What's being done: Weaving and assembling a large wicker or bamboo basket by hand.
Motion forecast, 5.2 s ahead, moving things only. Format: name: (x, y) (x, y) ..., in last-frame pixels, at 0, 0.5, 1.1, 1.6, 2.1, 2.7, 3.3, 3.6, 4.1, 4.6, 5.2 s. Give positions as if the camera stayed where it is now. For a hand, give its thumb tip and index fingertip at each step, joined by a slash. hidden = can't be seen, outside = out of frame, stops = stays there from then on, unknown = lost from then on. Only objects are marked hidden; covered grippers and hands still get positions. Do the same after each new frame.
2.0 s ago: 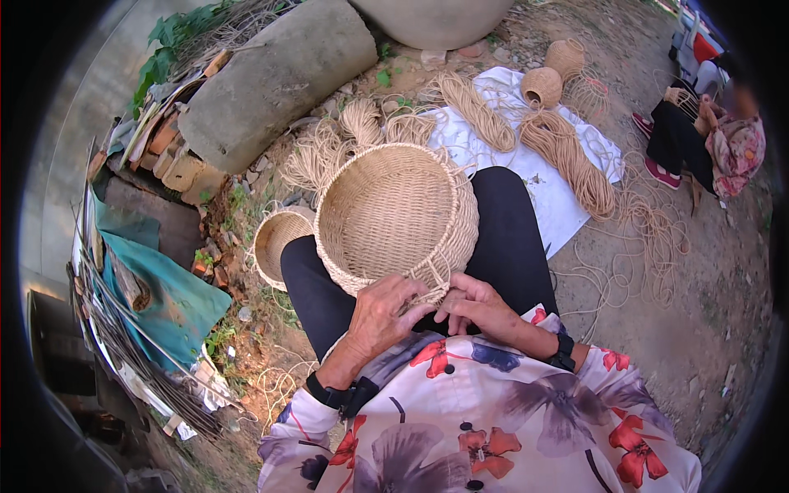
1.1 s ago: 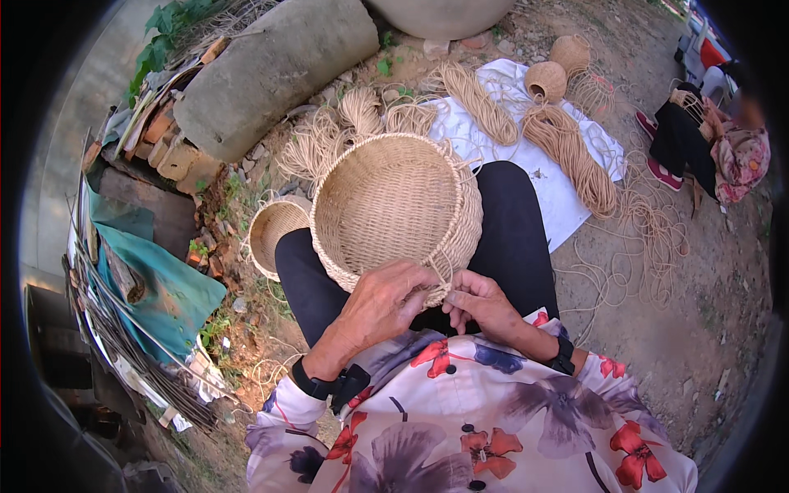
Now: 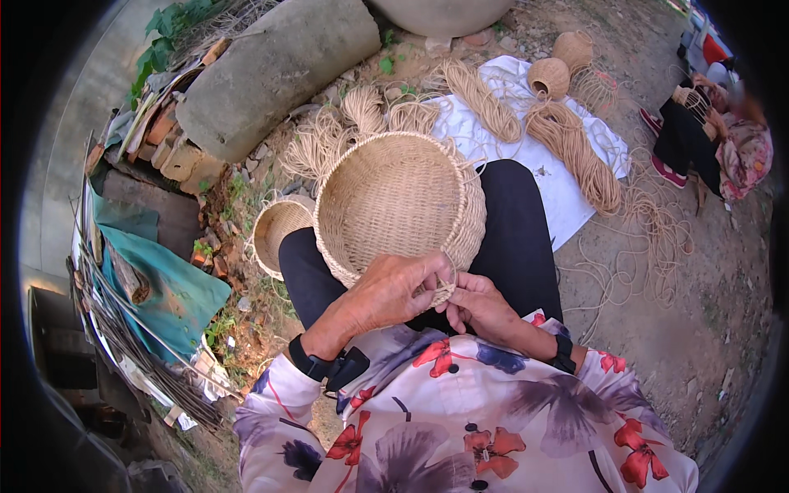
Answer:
large woven basket: (398, 210) (399, 208) (400, 209) (402, 211) (402, 211) (401, 211) (391, 218) stops
loose weaving cord: (444, 286) (444, 287) (441, 291) (444, 291) (442, 288) (441, 284) (431, 296) (411, 308) (403, 308) stops
left hand: (430, 290)/(443, 275) (430, 293)/(443, 278) (429, 295)/(431, 288) (429, 301)/(438, 291) (425, 292)/(431, 281) (428, 293)/(436, 268) (432, 284)/(441, 258) (437, 276)/(448, 253) (437, 277)/(455, 256) (432, 276)/(451, 255) (430, 273)/(450, 249)
right hand: (448, 288)/(439, 294) (448, 287)/(443, 294) (455, 298)/(445, 298) (454, 294)/(441, 288) (451, 299)/(441, 289) (457, 286)/(456, 292) (457, 287)/(456, 277) (456, 280)/(445, 265) (458, 276)/(454, 265) (456, 293)/(456, 286) (457, 282)/(461, 279)

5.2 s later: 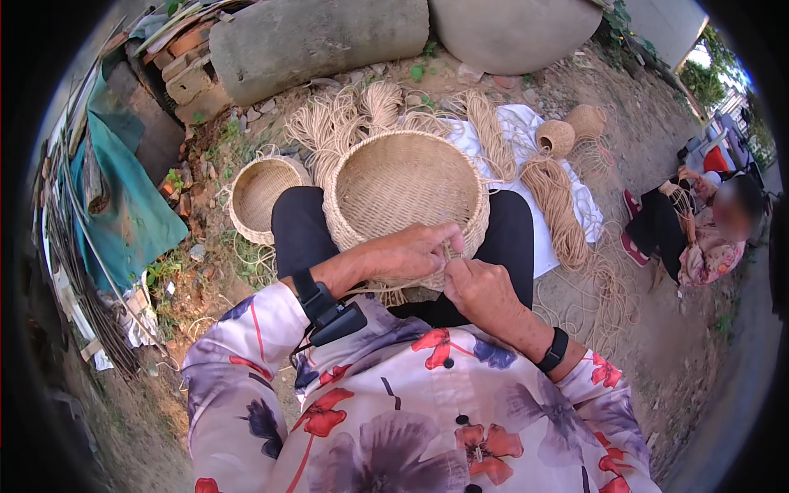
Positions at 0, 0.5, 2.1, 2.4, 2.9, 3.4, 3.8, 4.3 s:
large woven basket: (406, 205) (406, 205) (407, 206) (409, 206) (408, 206) (421, 202) (426, 200) (431, 201)
loose weaving cord: (397, 287) (401, 289) (402, 291) (406, 288) (404, 287) (440, 277) (433, 280) (434, 280)
left hand: (432, 264)/(455, 248) (440, 262)/(454, 250) (437, 269)/(455, 254) (440, 268)/(456, 253) (436, 268)/(455, 254) (428, 274)/(440, 260) (421, 278)/(426, 273) (427, 283)/(421, 278)
right hand: (452, 279)/(459, 277) (455, 294)/(452, 289) (447, 312)/(450, 307) (455, 297)/(454, 289) (450, 317)/(449, 303) (465, 282)/(455, 269) (464, 285)/(451, 269) (464, 282)/(447, 264)

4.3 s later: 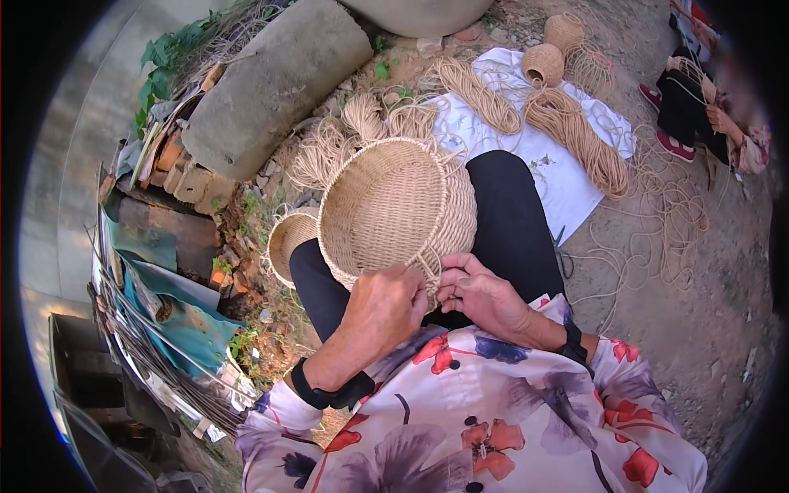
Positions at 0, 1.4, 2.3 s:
loose weaving cord: (430, 288) (418, 293) (412, 305)
left hand: (421, 294)/(413, 292) (410, 297)/(408, 294) (402, 308)/(399, 311)
right hand: (462, 279)/(444, 264) (428, 297)/(434, 288) (457, 279)/(467, 285)

